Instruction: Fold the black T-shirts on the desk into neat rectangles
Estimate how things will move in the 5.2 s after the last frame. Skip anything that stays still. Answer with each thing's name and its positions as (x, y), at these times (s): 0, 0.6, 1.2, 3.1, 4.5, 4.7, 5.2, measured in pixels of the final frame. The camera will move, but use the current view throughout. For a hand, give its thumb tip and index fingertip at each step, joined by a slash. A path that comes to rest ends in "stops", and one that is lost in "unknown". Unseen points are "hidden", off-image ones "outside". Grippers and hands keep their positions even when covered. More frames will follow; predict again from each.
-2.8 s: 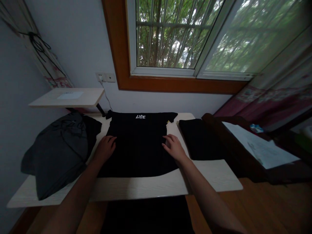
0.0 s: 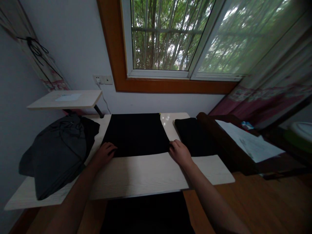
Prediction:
black T-shirt with white LIFE print: (137, 128) (138, 130) (139, 137) (136, 148) stops
left hand: (113, 152)/(117, 149) (97, 156)/(103, 152) (100, 164)/(101, 168) (102, 159)/(103, 157) (116, 144)/(117, 138) (116, 144)/(116, 138) (113, 143)/(112, 137)
right hand: (172, 147)/(169, 145) (180, 150)/(177, 150) (178, 160)/(176, 162) (172, 145)/(169, 143) (166, 135)/(167, 132) (166, 134)/(165, 129) (155, 131)/(158, 126)

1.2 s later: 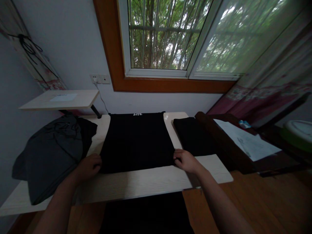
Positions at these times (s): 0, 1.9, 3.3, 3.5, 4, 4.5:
black T-shirt with white LIFE print: (137, 137) (135, 148) stops
left hand: (98, 166)/(99, 170) (100, 160)/(101, 158) (114, 144)/(115, 139) (114, 144)/(114, 139) (111, 144)/(110, 138) (104, 144)/(104, 139)
right hand: (177, 160)/(175, 162) (171, 145)/(167, 143) (165, 135)/(165, 132) (164, 134)/(163, 129) (154, 131)/(156, 125) (159, 133)/(162, 128)

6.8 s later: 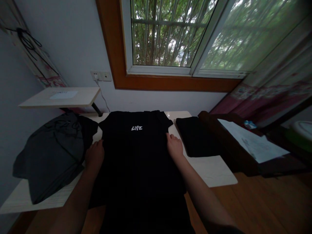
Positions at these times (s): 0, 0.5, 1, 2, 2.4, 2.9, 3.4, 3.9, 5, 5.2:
black T-shirt with white LIFE print: (137, 160) (137, 166) (138, 170) (139, 170) (138, 170) stops
left hand: (101, 146)/(103, 142) (95, 164)/(99, 158) (113, 151)/(114, 147) (119, 130)/(115, 125) (117, 130)/(113, 124) (116, 130)/(113, 125) (147, 139)/(149, 133) (160, 137)/(162, 131) (143, 134)/(142, 126) (143, 136)/(144, 131)
right hand: (170, 140)/(167, 135) (175, 151)/(172, 147) (167, 146)/(165, 141) (160, 129)/(162, 123) (169, 130)/(172, 125) (174, 134)/(176, 132) (172, 132)/(176, 129) (174, 132)/(171, 125) (170, 147)/(166, 143) (170, 147)/(165, 141)

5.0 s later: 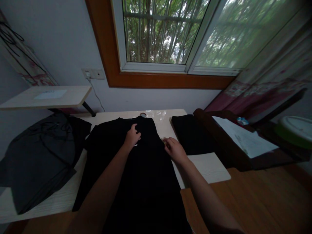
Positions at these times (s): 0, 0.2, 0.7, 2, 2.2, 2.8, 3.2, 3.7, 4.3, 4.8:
black T-shirt with white LIFE print: (132, 170) (132, 170) (132, 170) (133, 169) (133, 170) (132, 171) (133, 171) (139, 176) stops
left hand: (139, 134)/(138, 125) (138, 136)/(140, 130) (137, 135)/(139, 131) (125, 139)/(124, 131) (115, 135)/(113, 129) (112, 138)/(115, 133) (114, 144)/(117, 137) (125, 159)/(124, 148) (131, 142)/(128, 133) (126, 131)/(123, 124)
right hand: (165, 146)/(162, 142) (165, 146)/(160, 140) (157, 148)/(155, 146) (146, 127)/(149, 121) (146, 127)/(149, 121) (155, 131)/(157, 124) (158, 138)/(160, 133) (167, 144)/(169, 138) (152, 139)/(153, 132) (149, 133)/(152, 125)

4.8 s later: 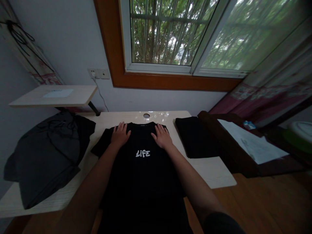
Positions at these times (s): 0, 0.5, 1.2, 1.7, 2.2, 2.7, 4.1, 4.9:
left hand: (130, 131)/(126, 124) (127, 141)/(128, 133) (102, 145)/(100, 140) (95, 143)/(92, 143) (93, 150)/(89, 145) (96, 140)/(96, 136) (106, 162)/(109, 150) (101, 164)/(108, 160)
right hand: (152, 134)/(156, 126) (153, 133)/(156, 126) (156, 132)/(156, 128) (156, 133)/(156, 128) (157, 133)/(155, 128) (157, 133)/(155, 128) (129, 146)/(131, 140) (136, 144)/(135, 138)

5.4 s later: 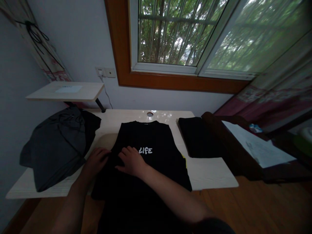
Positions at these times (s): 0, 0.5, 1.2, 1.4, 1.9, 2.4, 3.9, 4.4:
left hand: (107, 157)/(111, 154) (105, 158)/(110, 155) (125, 143)/(128, 135) (134, 136)/(133, 128) (133, 134)/(130, 126) (135, 132)/(134, 124) (131, 131)/(132, 127) (133, 132)/(132, 126)
right hand: (117, 167)/(120, 157) (120, 164)/(120, 162) (162, 137)/(161, 131) (161, 137)/(163, 131) (159, 134)/(162, 127) (155, 131)/(157, 125) (159, 131)/(159, 127) (159, 131)/(159, 127)

